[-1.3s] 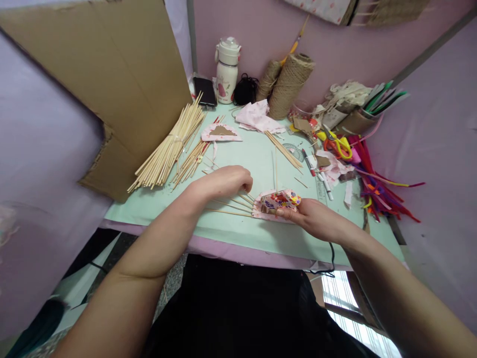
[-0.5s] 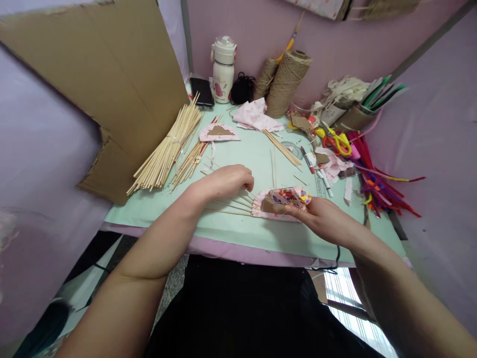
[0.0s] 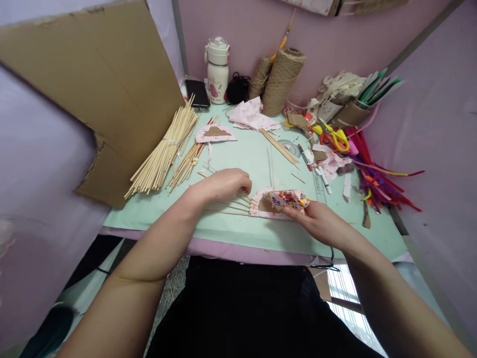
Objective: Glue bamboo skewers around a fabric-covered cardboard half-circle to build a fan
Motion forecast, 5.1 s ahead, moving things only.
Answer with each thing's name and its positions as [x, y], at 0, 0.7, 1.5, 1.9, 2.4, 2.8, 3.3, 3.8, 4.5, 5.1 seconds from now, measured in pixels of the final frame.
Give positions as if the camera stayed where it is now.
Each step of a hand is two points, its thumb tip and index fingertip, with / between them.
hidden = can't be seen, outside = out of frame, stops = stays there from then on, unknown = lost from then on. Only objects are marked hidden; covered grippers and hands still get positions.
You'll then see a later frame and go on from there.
floral-patterned hot glue gun: [288, 201] [288, 203] [283, 205] [282, 203] [288, 203] [291, 204] [280, 202] [279, 202] [277, 198] [277, 197]
right hand: [281, 205]/[302, 223] [281, 208]/[295, 224] [277, 212]/[293, 226] [276, 211]/[293, 226] [282, 209]/[297, 226] [286, 210]/[285, 220] [275, 210]/[302, 220] [273, 209]/[304, 217] [270, 204]/[303, 211] [270, 206]/[303, 211]

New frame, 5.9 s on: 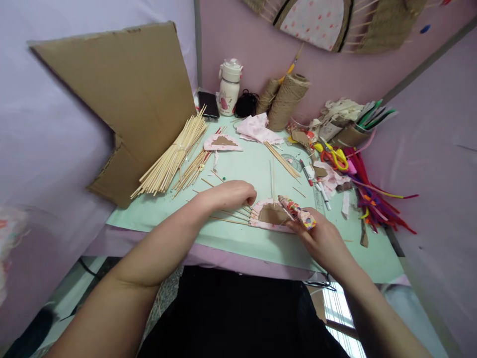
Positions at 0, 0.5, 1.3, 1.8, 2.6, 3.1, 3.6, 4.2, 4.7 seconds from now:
floral-patterned hot glue gun: [297, 213] [287, 218] stops
right hand: [289, 219]/[291, 220] [282, 226]/[281, 214] stops

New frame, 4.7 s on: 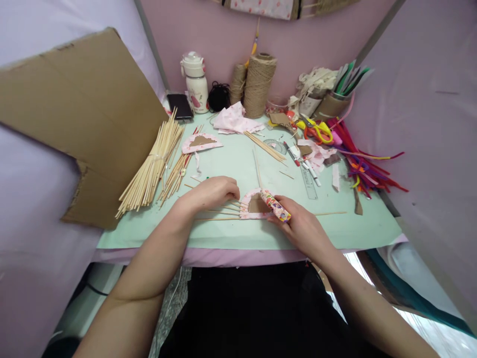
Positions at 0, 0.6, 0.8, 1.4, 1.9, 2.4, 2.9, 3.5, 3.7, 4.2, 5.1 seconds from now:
floral-patterned hot glue gun: [275, 206] [275, 206] [276, 206] [275, 206] [275, 206] [289, 208] [306, 211] [312, 214] [313, 213] [304, 206] [276, 197]
bamboo skewer: hidden hidden hidden hidden hidden hidden hidden hidden [276, 147] [244, 174] [223, 181]
left hand: [233, 195]/[238, 202] [231, 196]/[238, 203] [233, 197]/[240, 202] [234, 198]/[242, 206] [234, 198]/[241, 206] [189, 147]/[195, 142] [249, 134]/[254, 133] [268, 151]/[268, 154] [278, 144]/[279, 148] [239, 165]/[244, 174] [232, 186]/[236, 191]
right hand: [270, 215]/[270, 199] [269, 214]/[269, 200] [269, 214]/[270, 200] [269, 215]/[270, 200] [269, 214]/[269, 200] [280, 216]/[278, 202] [300, 218]/[293, 203] [307, 223]/[298, 207] [308, 223]/[299, 206] [296, 214]/[295, 222] [268, 203]/[292, 224]

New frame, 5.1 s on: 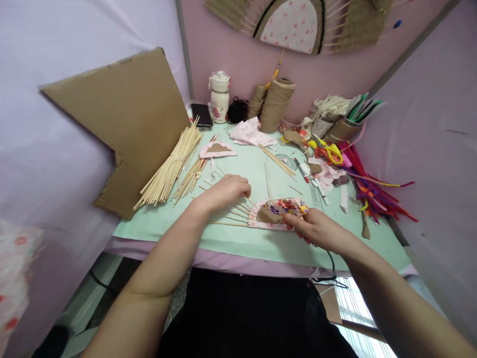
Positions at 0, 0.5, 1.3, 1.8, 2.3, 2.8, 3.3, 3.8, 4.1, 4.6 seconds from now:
floral-patterned hot glue gun: [287, 209] [278, 207] [276, 206] [280, 201] [276, 202] stops
right hand: [279, 213]/[301, 237] [271, 211]/[300, 232] [269, 211]/[298, 229] [273, 205]/[305, 225] [267, 207]/[299, 221] [267, 208]/[300, 222] [267, 208]/[300, 221] [266, 208]/[297, 218] [265, 206]/[295, 220] [267, 207]/[300, 220]

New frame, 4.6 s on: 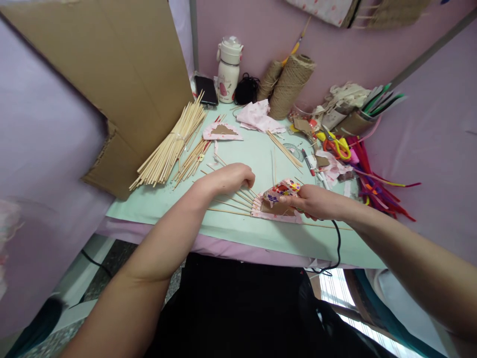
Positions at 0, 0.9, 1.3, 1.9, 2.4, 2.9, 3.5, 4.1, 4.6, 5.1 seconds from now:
floral-patterned hot glue gun: [282, 192] [297, 203] [296, 202] [296, 202] [298, 202] [320, 209] [288, 210] stops
left hand: [242, 184]/[248, 191] [244, 182]/[247, 188] [245, 185]/[250, 190] [243, 185]/[248, 193] [247, 186]/[252, 193] [250, 188]/[253, 194] [250, 189]/[254, 197] stops
right hand: [274, 197]/[308, 212] [291, 204]/[315, 231] [292, 202]/[306, 229] [291, 201]/[305, 230] [294, 202]/[303, 228] [306, 215]/[305, 217] [287, 218]/[287, 205] stops

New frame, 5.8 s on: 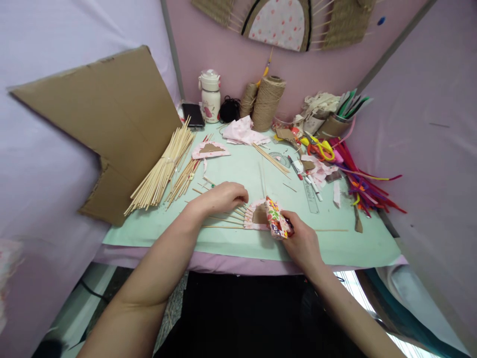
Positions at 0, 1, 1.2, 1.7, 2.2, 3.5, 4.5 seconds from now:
floral-patterned hot glue gun: [277, 219] [278, 219] [281, 219] [306, 214] [340, 218] [336, 221] [314, 224]
left hand: [241, 200]/[246, 205] [241, 202]/[246, 206] [242, 202]/[246, 206] [236, 171]/[240, 169] [229, 259]/[243, 247] [203, 170]/[199, 172] [243, 200]/[246, 200]
right hand: [276, 226]/[276, 213] [276, 226]/[277, 213] [280, 227]/[280, 214] [295, 221]/[301, 212] [328, 221]/[315, 218] [318, 226]/[308, 224] [301, 231]/[290, 235]

